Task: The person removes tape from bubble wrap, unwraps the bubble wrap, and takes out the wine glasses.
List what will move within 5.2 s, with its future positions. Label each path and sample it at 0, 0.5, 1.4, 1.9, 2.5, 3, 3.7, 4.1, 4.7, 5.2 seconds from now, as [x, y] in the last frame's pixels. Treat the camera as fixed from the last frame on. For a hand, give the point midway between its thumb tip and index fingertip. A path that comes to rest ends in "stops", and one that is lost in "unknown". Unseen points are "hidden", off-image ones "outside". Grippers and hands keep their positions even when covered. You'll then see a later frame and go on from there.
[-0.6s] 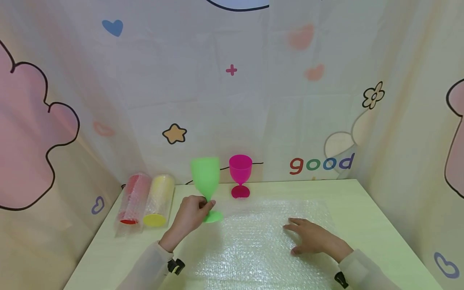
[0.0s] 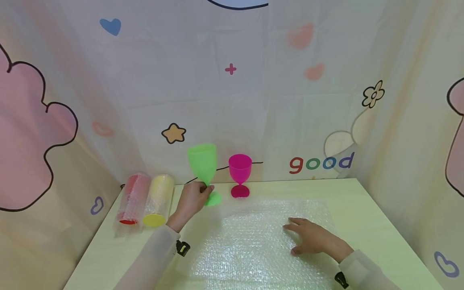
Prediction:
green plastic wine glass: [204, 171] [208, 161] [212, 167] [212, 173] [216, 174] stops
left hand: [215, 189] [219, 179] [221, 182] [220, 186] [223, 189] [221, 185] [211, 185] [204, 186] [176, 189] [166, 190]

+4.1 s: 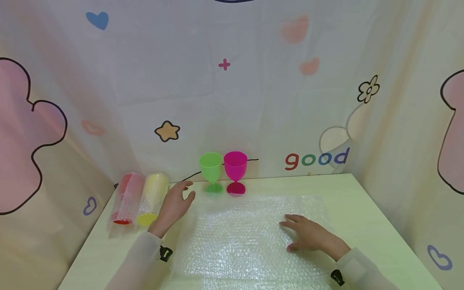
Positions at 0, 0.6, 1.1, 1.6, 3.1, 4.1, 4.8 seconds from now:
yellow plastic wine glass: [152, 198] [152, 198] [152, 198] [152, 198] [154, 198] [155, 193] [164, 188]
clear bubble wrap sheet: [152, 201] [152, 201] [152, 201] [152, 201] [156, 199] [156, 196] [164, 193]
left hand: [199, 185] [171, 188] [161, 189] [163, 189] [164, 193] [163, 187] [172, 186]

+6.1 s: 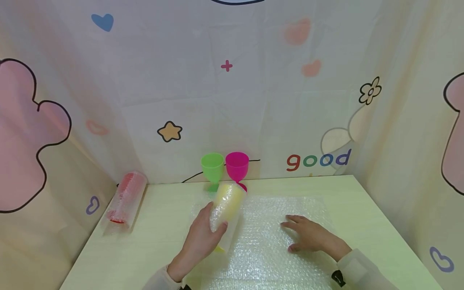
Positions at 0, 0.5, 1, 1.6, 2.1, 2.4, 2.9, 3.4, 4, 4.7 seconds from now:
yellow plastic wine glass: [225, 212] [236, 226] [240, 233] [244, 237] [250, 238] stops
clear bubble wrap sheet: [225, 217] [237, 230] [240, 238] [245, 243] [251, 245] stops
left hand: [222, 207] [231, 218] [236, 223] [239, 225] [246, 230] stops

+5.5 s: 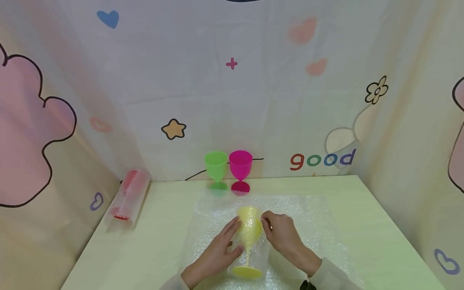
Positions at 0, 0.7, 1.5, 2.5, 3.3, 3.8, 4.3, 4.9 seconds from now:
clear bubble wrap sheet: [252, 243] [258, 247] [259, 245] [260, 245] [262, 245] stops
left hand: [244, 228] [257, 224] [252, 223] [260, 203] [250, 199] [243, 198] [237, 198] [247, 197]
right hand: [261, 216] [262, 217] [274, 215] [265, 206] [271, 205] [275, 206] [279, 207] [263, 204]

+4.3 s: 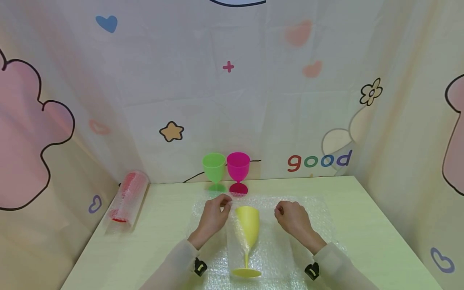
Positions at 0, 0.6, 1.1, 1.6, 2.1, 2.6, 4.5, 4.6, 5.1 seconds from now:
yellow plastic wine glass: [247, 236] [247, 236] [247, 236] [247, 236] [247, 236] [247, 236] [261, 237] stops
clear bubble wrap sheet: [261, 243] [261, 244] [259, 242] [256, 241] [248, 239] [247, 230] stops
left hand: [235, 199] [245, 198] [240, 196] [228, 192] [215, 192] [214, 192] [259, 247] [259, 248] [259, 253]
right hand: [276, 208] [261, 205] [260, 206] [267, 203] [273, 200] [274, 211] [275, 235] [275, 235] unknown

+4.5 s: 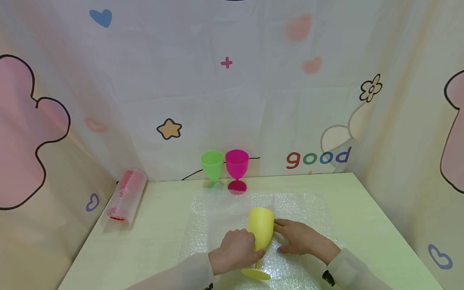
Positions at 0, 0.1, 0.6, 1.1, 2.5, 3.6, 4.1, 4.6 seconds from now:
yellow plastic wine glass: [260, 237] [260, 237] [260, 238] [260, 233] [234, 185] [192, 159] [182, 160] [182, 162]
left hand: [258, 245] [257, 246] [258, 251] [257, 249] [239, 205] [206, 178] [196, 176] [196, 177]

